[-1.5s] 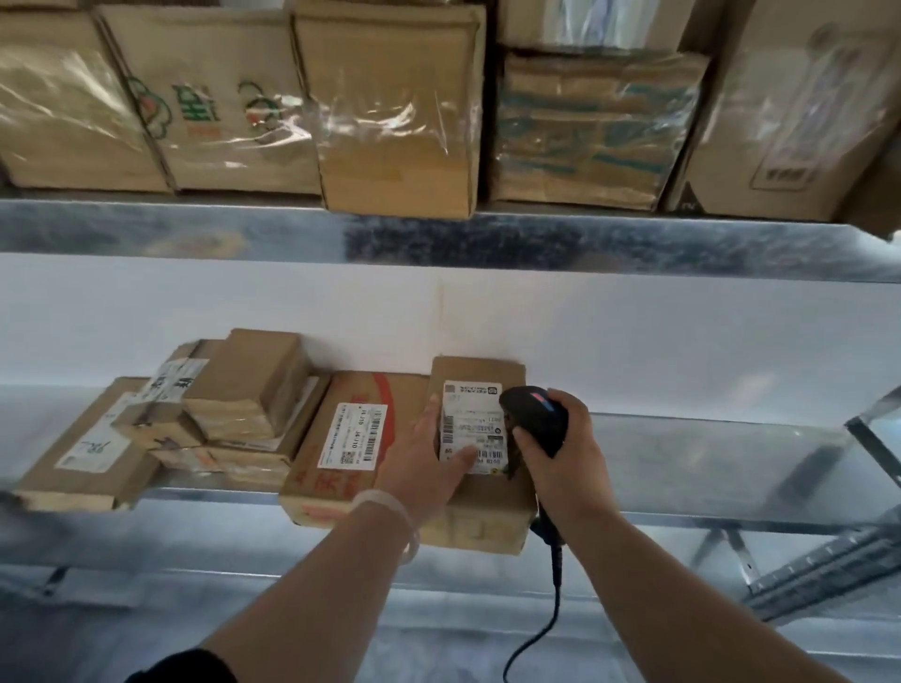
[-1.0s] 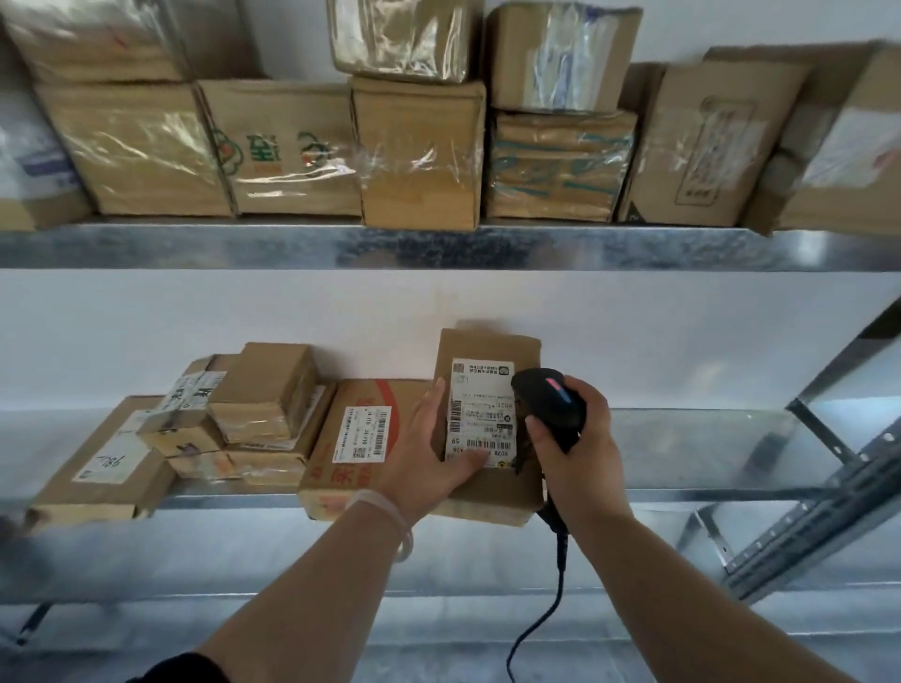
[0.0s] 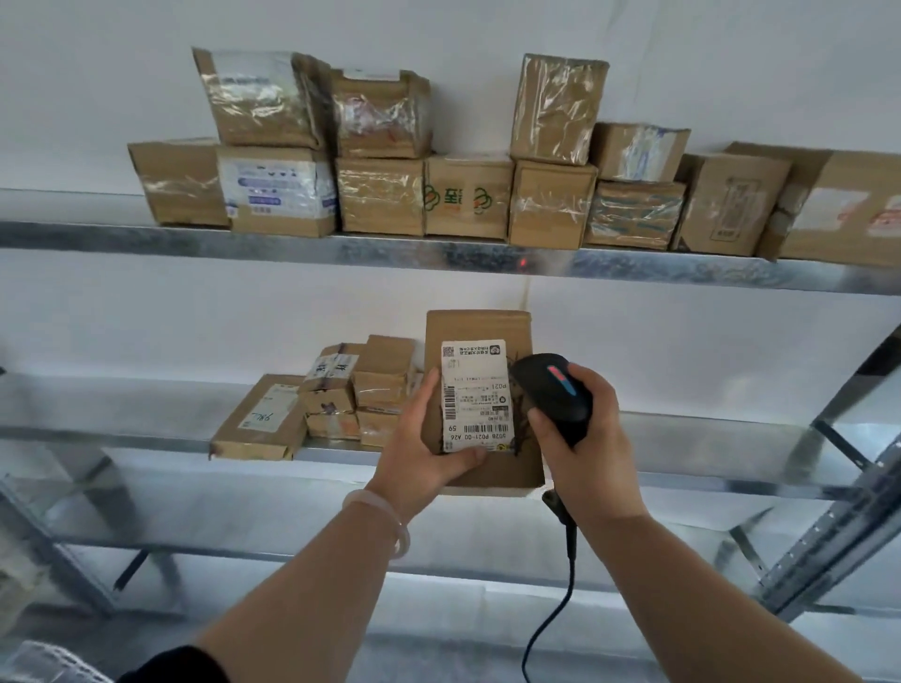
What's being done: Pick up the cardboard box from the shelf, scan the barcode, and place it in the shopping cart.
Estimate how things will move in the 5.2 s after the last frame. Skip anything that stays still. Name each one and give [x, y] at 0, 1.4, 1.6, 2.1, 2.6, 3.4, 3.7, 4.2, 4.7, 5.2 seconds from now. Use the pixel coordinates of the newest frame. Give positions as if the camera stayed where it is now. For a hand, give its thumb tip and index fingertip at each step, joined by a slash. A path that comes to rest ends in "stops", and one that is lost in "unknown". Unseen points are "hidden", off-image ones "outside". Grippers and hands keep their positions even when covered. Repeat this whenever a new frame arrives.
black handheld barcode scanner: [558, 400] [540, 445] [545, 440] [462, 405] [182, 438] outside outside outside outside outside
cardboard box with large white shipping label: [481, 401] [461, 398] [458, 397] [392, 413] [17, 491] outside outside outside outside outside
left hand: [485, 453]/[439, 371] [457, 445]/[412, 375] [457, 445]/[401, 375] [397, 451]/[331, 389] [132, 510]/[5, 464] outside outside outside outside outside
right hand: [534, 416]/[566, 371] [518, 460]/[535, 422] [525, 458]/[539, 416] [447, 433]/[459, 379] [167, 476]/[174, 409] outside outside outside outside outside

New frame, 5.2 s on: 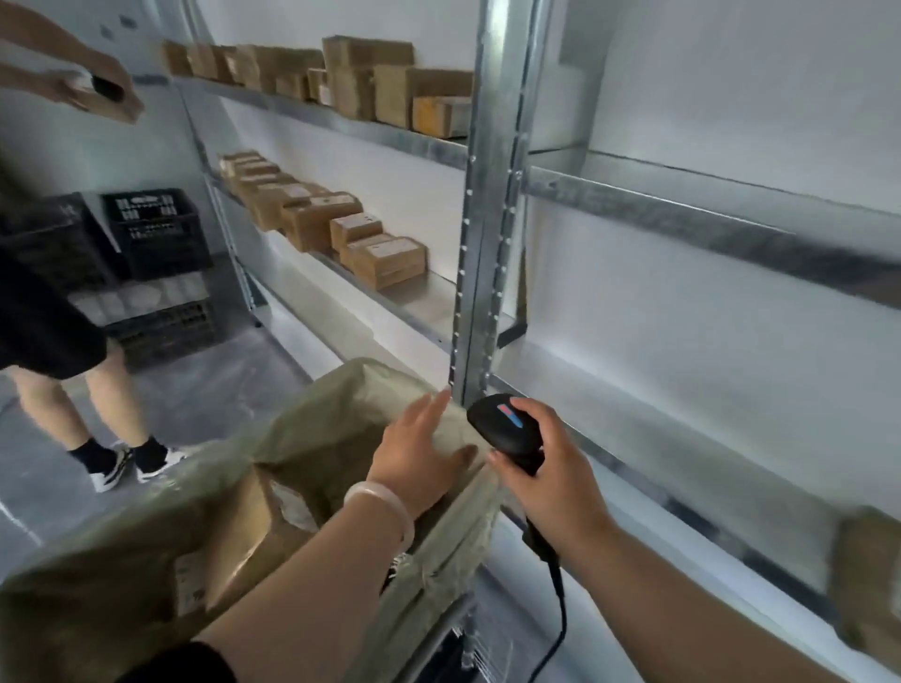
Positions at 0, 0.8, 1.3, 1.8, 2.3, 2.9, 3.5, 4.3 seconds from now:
black handheld barcode scanner: [510, 432] outside hidden hidden hidden hidden hidden hidden
left hand: [470, 446]/[444, 383] outside unknown

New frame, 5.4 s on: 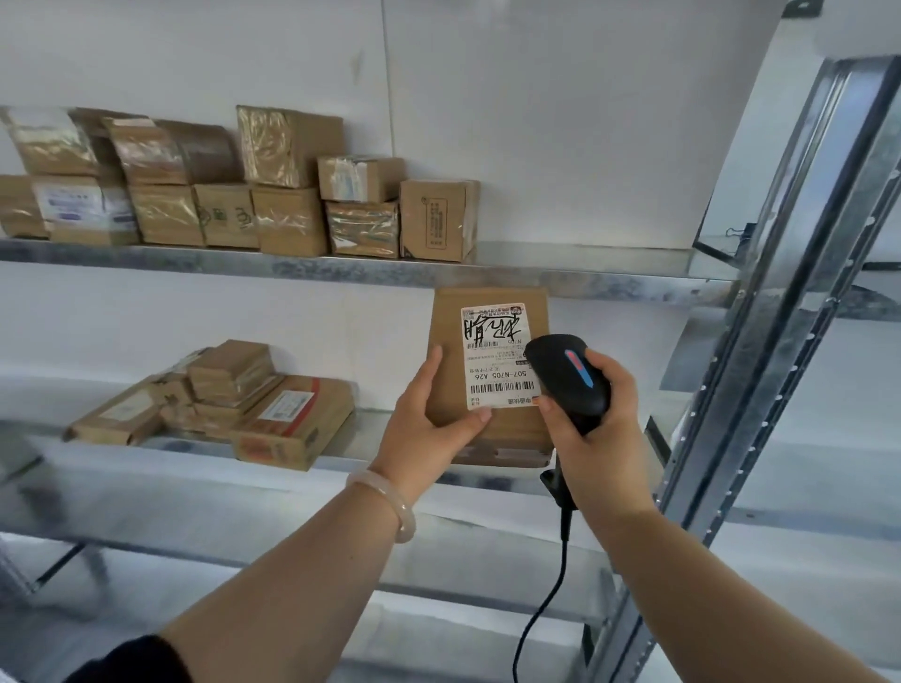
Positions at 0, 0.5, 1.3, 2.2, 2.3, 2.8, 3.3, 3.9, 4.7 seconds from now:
black handheld barcode scanner: [570, 382] [414, 414] [154, 441] outside outside outside outside outside outside
cardboard box with black handwriting on label: [490, 373] [351, 412] [129, 422] outside outside outside outside outside outside
left hand: [487, 410]/[438, 344] [349, 459]/[304, 396] [136, 471]/[75, 425] outside outside outside outside outside outside
right hand: [542, 402]/[584, 356] [395, 439]/[418, 392] [133, 470]/[149, 418] outside outside outside outside outside outside

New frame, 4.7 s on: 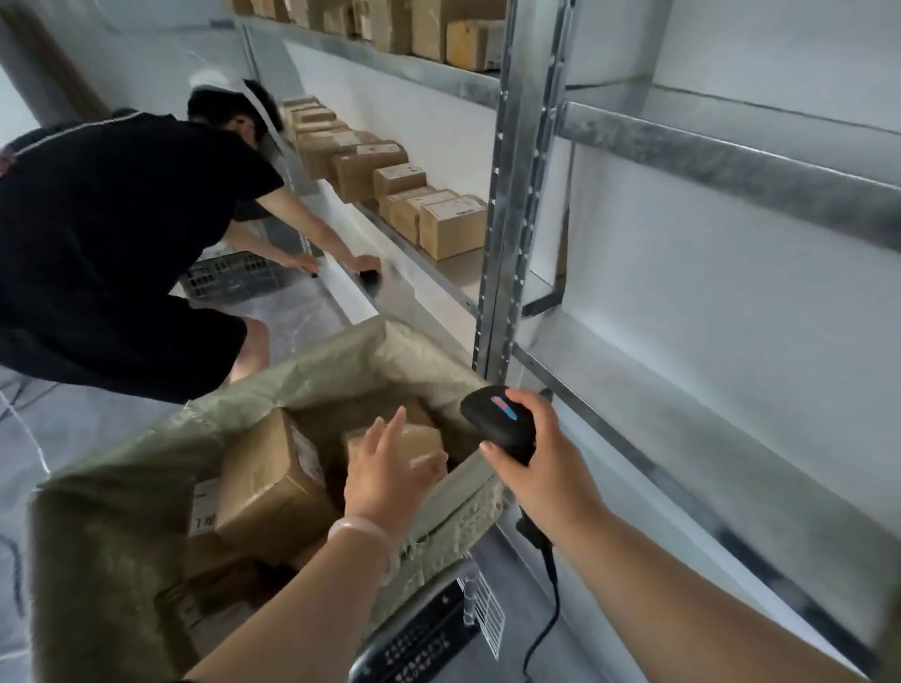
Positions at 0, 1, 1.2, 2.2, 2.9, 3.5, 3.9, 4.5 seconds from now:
left hand: [440, 451]/[399, 405] outside unknown

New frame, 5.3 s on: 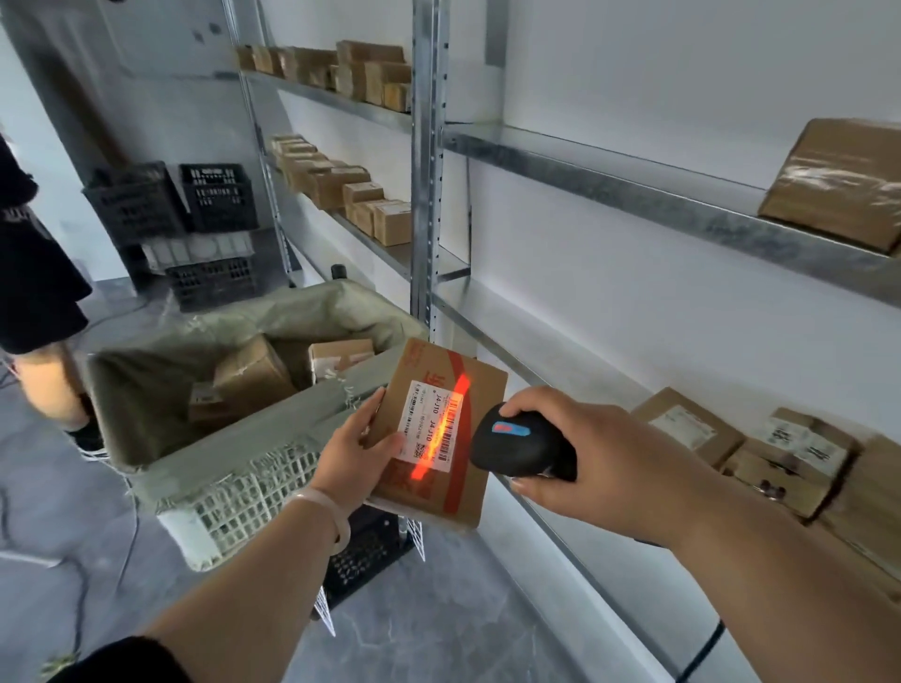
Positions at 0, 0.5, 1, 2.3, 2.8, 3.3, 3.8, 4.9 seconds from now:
black handheld barcode scanner: [521, 444] [427, 404] [375, 359] [339, 284] [364, 280] [504, 304] outside hidden
cardboard box with red stripe: [438, 431] [368, 404] [336, 382] [293, 286] [299, 269] [316, 281] hidden hidden
left hand: [402, 432]/[383, 387] [345, 410]/[329, 369] [316, 392]/[298, 358] [287, 302]/[257, 300] [327, 301]/[315, 281] [482, 314]/[482, 274] [824, 470]/[830, 390] unknown
right hand: [511, 487]/[504, 415] [422, 445]/[409, 386] [375, 394]/[355, 338] [327, 291]/[339, 269] [351, 291]/[366, 266] [486, 318]/[510, 287] [856, 495]/outside unknown

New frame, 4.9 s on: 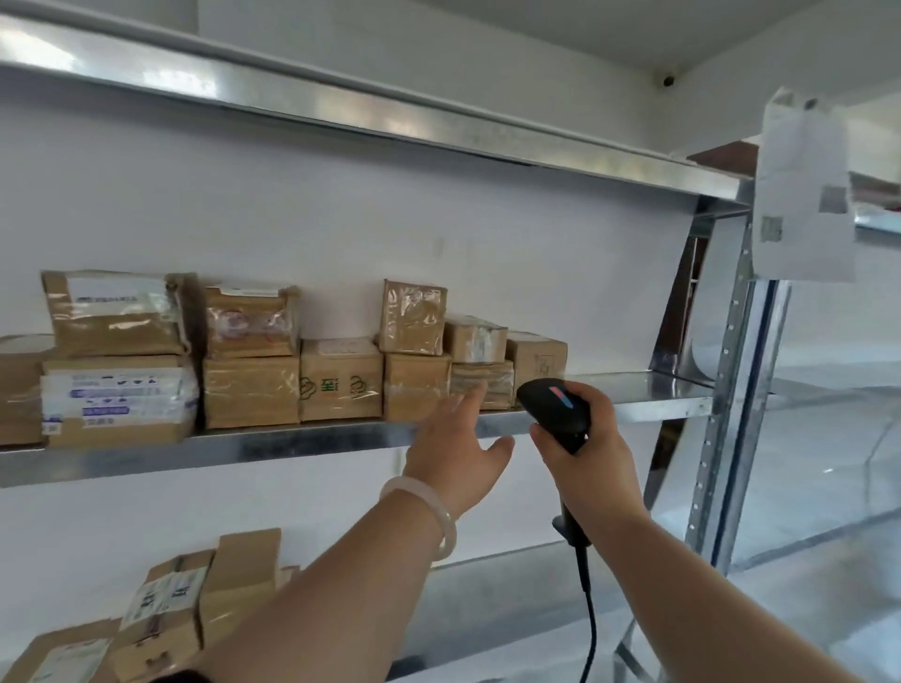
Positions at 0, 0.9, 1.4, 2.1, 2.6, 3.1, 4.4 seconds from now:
black handheld barcode scanner: [558, 414] [584, 338] [598, 337] [663, 365] [719, 448] [668, 542] outside
small cardboard box with black printed stamp: [536, 362] [536, 362] [552, 368] [592, 370] [640, 438] [590, 524] outside
left hand: [512, 430]/[486, 374] [550, 369]/[512, 334] [553, 354]/[514, 329] [598, 373]/[570, 353] [659, 458]/[629, 428] [615, 539]/[569, 504] outside
right hand: [538, 428]/[564, 387] [570, 344]/[588, 320] [585, 341]/[606, 319] [644, 367]/[674, 343] [695, 458]/[727, 426] [649, 568]/[671, 521] outside

